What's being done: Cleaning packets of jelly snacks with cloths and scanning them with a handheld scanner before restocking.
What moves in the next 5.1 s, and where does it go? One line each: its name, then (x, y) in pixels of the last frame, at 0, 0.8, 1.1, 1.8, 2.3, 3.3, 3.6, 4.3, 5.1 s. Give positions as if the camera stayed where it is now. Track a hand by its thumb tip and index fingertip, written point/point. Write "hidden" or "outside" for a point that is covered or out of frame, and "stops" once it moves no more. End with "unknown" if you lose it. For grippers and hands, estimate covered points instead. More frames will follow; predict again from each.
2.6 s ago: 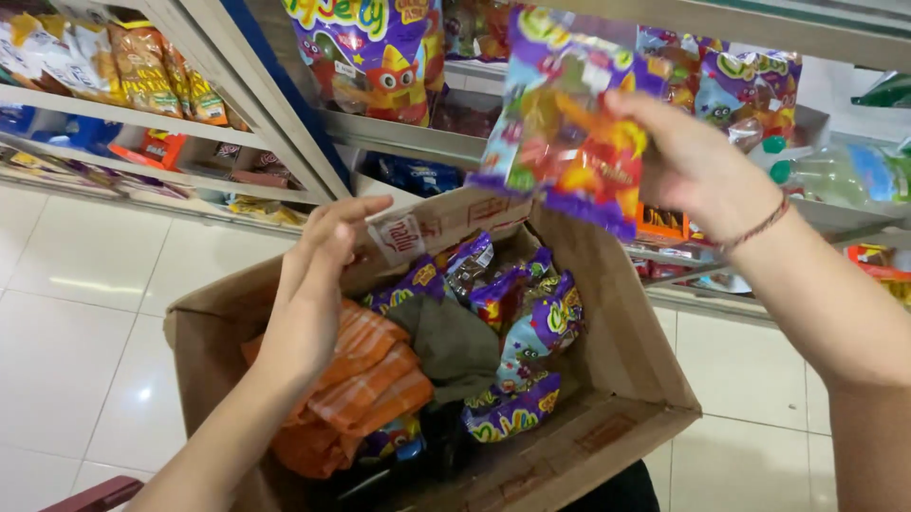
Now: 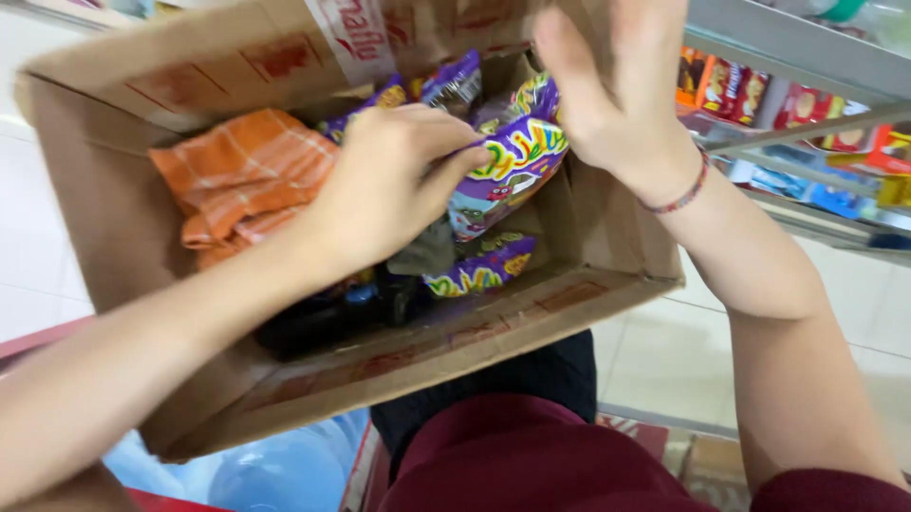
purple jelly snack packet: (505, 171) (420, 145) (416, 129) (533, 65) (480, 81) (501, 66) (405, 156) outside outside
olive green cloth: (424, 252) (424, 252) (424, 252) (419, 196) hidden hidden hidden hidden (252, 300)
left hand: (478, 156)/(471, 151) (276, 76)/(326, 67) (223, 11)/(298, 33) (413, 208)/(448, 189) (269, 216)/outside (431, 272)/(419, 106) (287, 194)/(256, 38) (473, 385)/(413, 67) (389, 247)/(429, 216)

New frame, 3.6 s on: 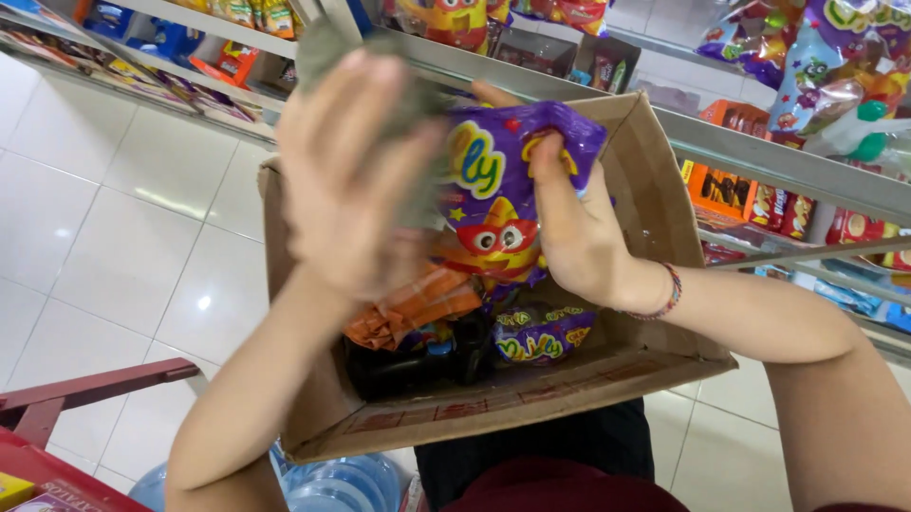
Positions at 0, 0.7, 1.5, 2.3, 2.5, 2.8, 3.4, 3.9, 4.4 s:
purple jelly snack packet: (498, 192) (648, 78) (561, 93) (477, 168) (540, 106) (576, 158) (569, 154) (538, 119) (617, 99)
olive green cloth: (377, 128) (500, 129) (473, 219) (354, 205) (380, 229) (395, 183) (454, 170) (475, 238) (517, 104)
left hand: (440, 201)/(445, 120) (558, 283)/(550, 126) (469, 264)/(504, 238) (402, 241)/(361, 183) (391, 260)/(391, 220) (439, 258)/(336, 155) (492, 261)/(482, 172) (487, 281)/(529, 258) (546, 171)/(547, 47)
right hand: (555, 136)/(501, 96) (648, 61)/(554, 32) (669, 32)/outside (533, 229)/(482, 149) (564, 169)/(584, 59) (541, 180)/(506, 124) (539, 157)/(529, 70) (640, 66)/(555, 55) (590, 104)/(544, 59)

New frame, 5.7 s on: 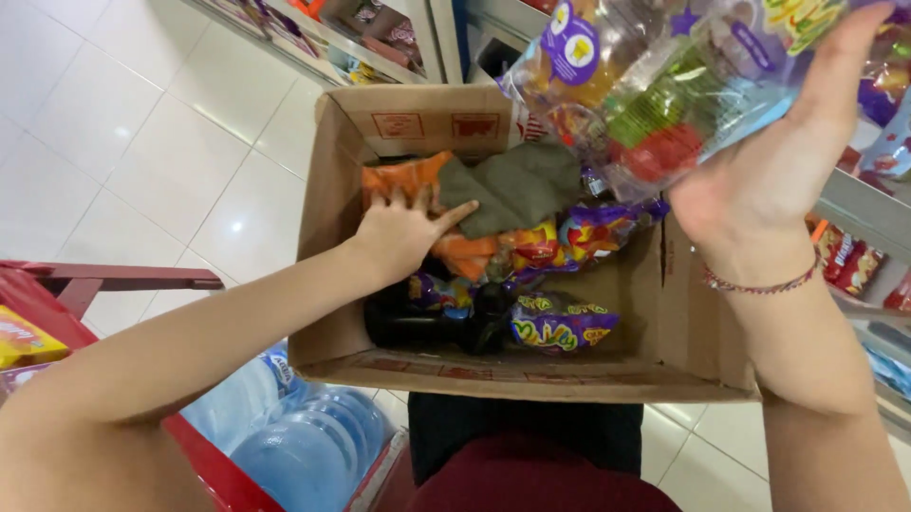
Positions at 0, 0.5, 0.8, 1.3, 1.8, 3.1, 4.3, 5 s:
purple jelly snack packet: (669, 82) outside outside (722, 28) (669, 18) hidden (726, 101) (579, 158)
orange plaid cloth: (424, 206) (590, 175) (603, 108) (576, 214) (489, 137) (724, 194) (500, 165) (486, 292)
left hand: (425, 248)/(464, 193) (574, 274)/(647, 164) (662, 204)/(713, 45) (585, 229)/(627, 217) (557, 164)/(541, 112) (660, 195)/(763, 94) (503, 219)/(504, 146) (414, 83)/(437, 35)
right hand: (875, 55)/outside outside (801, 24)/outside outside outside (715, 169)/(691, 106) (882, 98)/outside (607, 223)/(552, 91)

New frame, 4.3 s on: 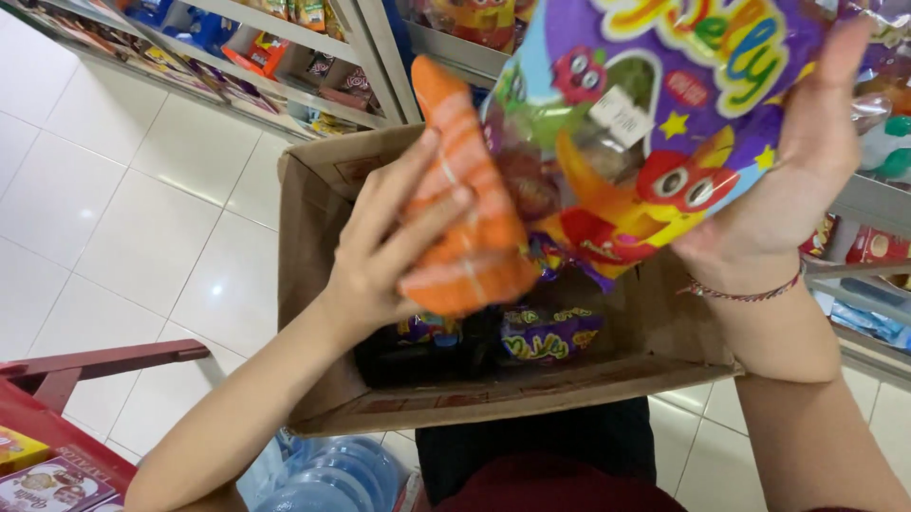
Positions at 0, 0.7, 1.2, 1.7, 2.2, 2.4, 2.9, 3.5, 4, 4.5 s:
purple jelly snack packet: (655, 121) (532, 182) (612, 85) (580, 97) (568, 80) (587, 69) (622, 72) (613, 73) (655, 71) (533, 107)
orange plaid cloth: (463, 206) (478, 328) (468, 157) (385, 242) (392, 236) stops
black handheld barcode scanner: (427, 356) (427, 356) (427, 356) (427, 356) (463, 332) (476, 312) (460, 372) (447, 355) (455, 295) (453, 350)
left hand: (477, 249)/(467, 183) (374, 140)/(390, 91) (531, 228)/(459, 111) (402, 267)/(436, 218) (428, 361)/(446, 310) (457, 357)/(447, 310) (364, 444)/(372, 410) (405, 478)/(415, 388) (464, 379)/(454, 307) (511, 287)/(496, 200)
right hand: (780, 107)/(654, 28) (572, 242)/(502, 128) (594, 151)/(582, 69) (671, 45)/(627, 32) (663, 32)/(585, 33) (695, 37)/(613, 21) (746, 28)/outside (736, 28)/outside (730, 32)/(646, 11) (519, 163)/(543, 102)

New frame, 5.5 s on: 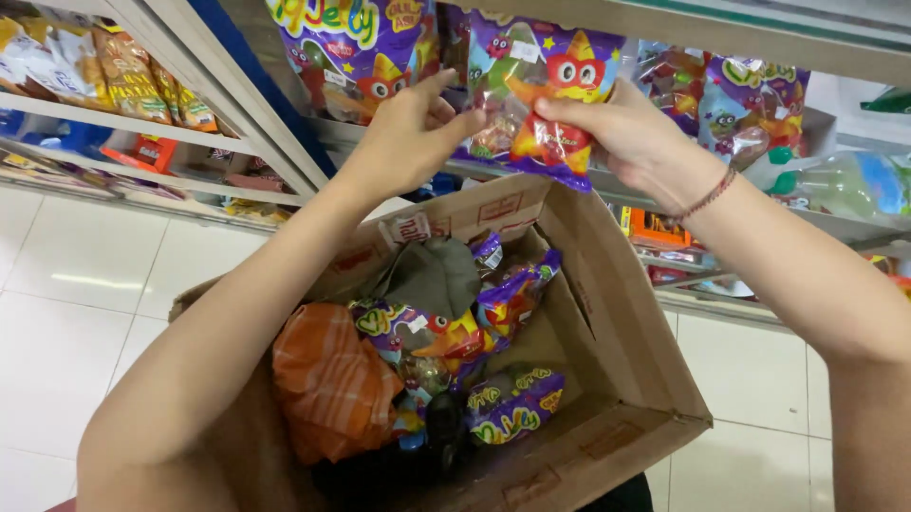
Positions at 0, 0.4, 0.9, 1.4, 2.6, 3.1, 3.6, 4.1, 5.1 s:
purple jelly snack packet: (538, 97) (492, 35) (494, 60) (493, 51) (519, 51) stops
purple jelly snack packet: (752, 108) (752, 108) (752, 108) (752, 108) (755, 121) (767, 126) (757, 178) (743, 180) (564, 274)
olive green cloth: (431, 279) (431, 279) (431, 279) (431, 279) (431, 279) (431, 279) (423, 236) (564, 193) (470, 213)
left hand: (476, 125)/(452, 90) (449, 167)/(453, 128) (449, 170)/(448, 125) (449, 169)/(451, 123) (442, 170)/(446, 133) (428, 221)/(434, 196) (417, 263)/(401, 240) (564, 325)/(569, 208) (475, 286)/(487, 177)
right hand: (544, 106)/(541, 86) (514, 94)/(534, 56) (515, 123)/(551, 69) (515, 104)/(590, 22) (782, 120)/(778, 90) (776, 145)/(780, 144) (767, 214)/(758, 175) (725, 160)/(599, 80) (633, 186)/(558, 139)

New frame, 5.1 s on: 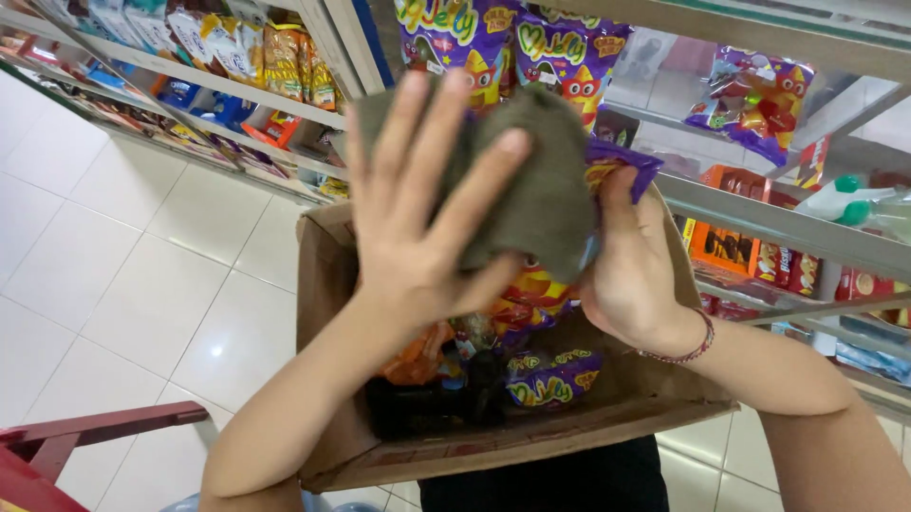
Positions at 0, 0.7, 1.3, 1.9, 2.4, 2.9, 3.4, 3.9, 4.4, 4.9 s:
purple jelly snack packet: (569, 228) (611, 163) (640, 119) (616, 156) (601, 138) (584, 197) (600, 142) (549, 211) (578, 166) (437, 154)
olive green cloth: (505, 178) (528, 158) (482, 203) (476, 197) (467, 227) (495, 147) (411, 216) (469, 108) (496, 275) (536, 184)
left hand: (500, 223)/(511, 130) (565, 198)/(538, 91) (471, 237)/(502, 202) (530, 245)/(494, 156) (504, 237)/(545, 205) (499, 226)/(475, 116) (416, 217)/(423, 155) (467, 149)/(485, 73) (502, 307)/(520, 285) (563, 237)/(594, 170)
right hand: (631, 165)/(581, 131) (596, 179)/(571, 132) (781, 106)/(717, 51) (676, 102)/(600, 98) (664, 183)/(592, 118) (591, 205)/(553, 121) (675, 145)/(601, 104) (584, 182)/(569, 172) (681, 130)/(619, 83) (605, 142)/(548, 134)

